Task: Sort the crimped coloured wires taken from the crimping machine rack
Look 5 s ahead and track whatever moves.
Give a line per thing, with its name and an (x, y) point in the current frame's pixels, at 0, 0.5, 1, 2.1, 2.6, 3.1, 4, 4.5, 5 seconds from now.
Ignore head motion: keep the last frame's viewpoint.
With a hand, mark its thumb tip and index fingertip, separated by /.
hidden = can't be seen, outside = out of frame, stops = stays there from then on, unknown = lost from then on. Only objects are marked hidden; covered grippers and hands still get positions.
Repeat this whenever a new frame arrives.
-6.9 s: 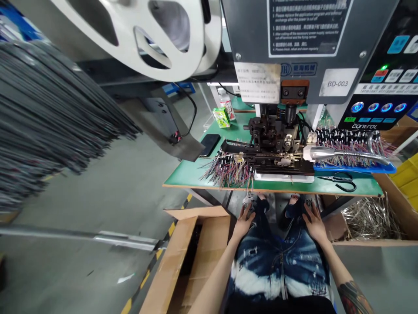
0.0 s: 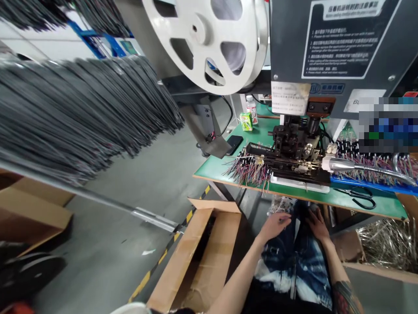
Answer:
short multicoloured wire harness with black sleeve: hidden (267, 183) (268, 186) (288, 192) (299, 187) (300, 187) (291, 188) (297, 190) (299, 194)
left hand: (290, 219)/(292, 218) (270, 189)/(266, 199) (273, 199)/(266, 211) (274, 181)/(273, 195) (295, 175)/(298, 181) (296, 178)/(298, 183) (293, 178)/(290, 186) (295, 183)/(295, 187) (294, 191)/(296, 195)
right hand: (306, 219)/(308, 210) (297, 221)/(294, 215) (274, 188)/(270, 185) (286, 192)/(285, 193) (296, 184)/(296, 185) (298, 186)/(292, 192) (285, 190)/(289, 198) (298, 192)/(292, 190) (302, 199)/(295, 201)

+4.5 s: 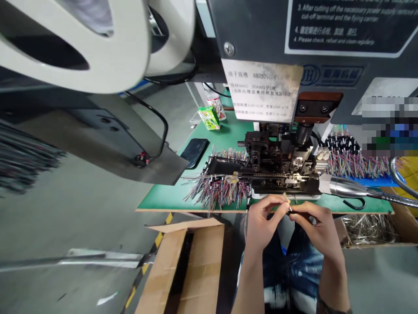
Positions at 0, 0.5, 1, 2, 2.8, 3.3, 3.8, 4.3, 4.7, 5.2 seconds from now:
short multicoloured wire harness with black sleeve: (289, 210) (292, 213) (286, 204) (292, 200) (289, 199) (289, 197) (289, 197) (286, 201) (290, 199) (289, 199)
left hand: (288, 205)/(287, 209) (286, 212)/(290, 219) (284, 199)/(283, 203) (304, 210)/(298, 212) (300, 207)/(296, 209) (299, 202)/(293, 205) (299, 202)/(292, 206) (295, 214)/(292, 213) (298, 207)/(296, 208) (298, 206)/(296, 207)
right hand: (291, 214)/(285, 213) (295, 217)/(288, 222) (285, 208)/(281, 208) (295, 194)/(291, 191) (291, 187)/(290, 189) (291, 185)/(289, 184) (289, 184)/(288, 182) (288, 190)/(288, 195) (290, 186)/(288, 182) (290, 185)/(288, 182)

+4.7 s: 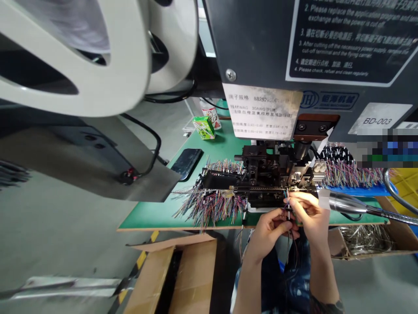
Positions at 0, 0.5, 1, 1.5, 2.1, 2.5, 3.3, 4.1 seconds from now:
right hand: (289, 199)/(287, 195) (289, 198)/(287, 194) (289, 203)/(288, 207) (291, 198)/(287, 195) (290, 203)/(286, 206) (290, 200)/(287, 198) (289, 197)/(287, 195) (290, 201)/(292, 200)

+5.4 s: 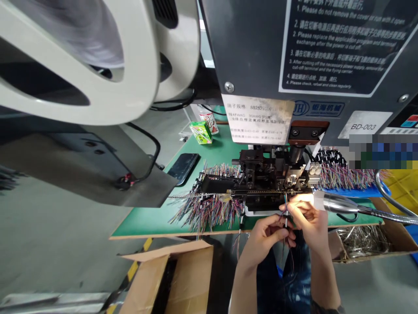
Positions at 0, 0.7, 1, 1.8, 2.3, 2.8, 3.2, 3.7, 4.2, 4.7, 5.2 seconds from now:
left hand: (294, 231)/(292, 230) (294, 222)/(291, 225) (293, 226)/(291, 227) (293, 224)/(291, 225) (291, 226)/(291, 227) (293, 227)/(291, 226) (293, 226)/(290, 225) (292, 223)/(291, 225) (293, 233)/(292, 232) (292, 224)/(290, 225) (290, 223)/(289, 224)

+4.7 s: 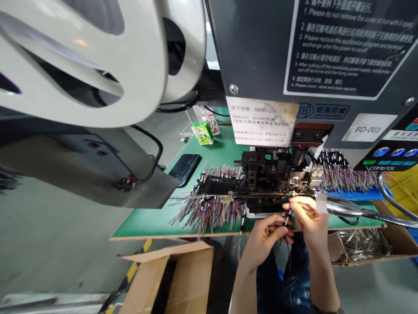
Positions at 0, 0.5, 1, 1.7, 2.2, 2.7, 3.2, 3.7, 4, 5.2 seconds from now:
short multicoloured wire harness with black sleeve: (287, 217) (286, 216) (285, 215) (285, 218) (286, 216) (285, 215) (290, 226) (307, 242) (322, 242) hidden
left hand: (294, 227)/(292, 228) (292, 225)/(291, 227) (292, 225)/(290, 227) (291, 228)/(289, 227) (291, 226)/(289, 225) (291, 225)/(289, 225) (292, 237)/(292, 237) (317, 255)/(305, 252) (335, 257)/(323, 250) (295, 227)/(299, 231)
right hand: (291, 201)/(288, 201) (288, 199)/(287, 198) (288, 199)/(287, 198) (288, 203)/(288, 202) (288, 203)/(286, 200) (288, 201)/(286, 199) (296, 223)/(300, 208) (307, 248)/(308, 249) (319, 254)/(322, 254) unknown

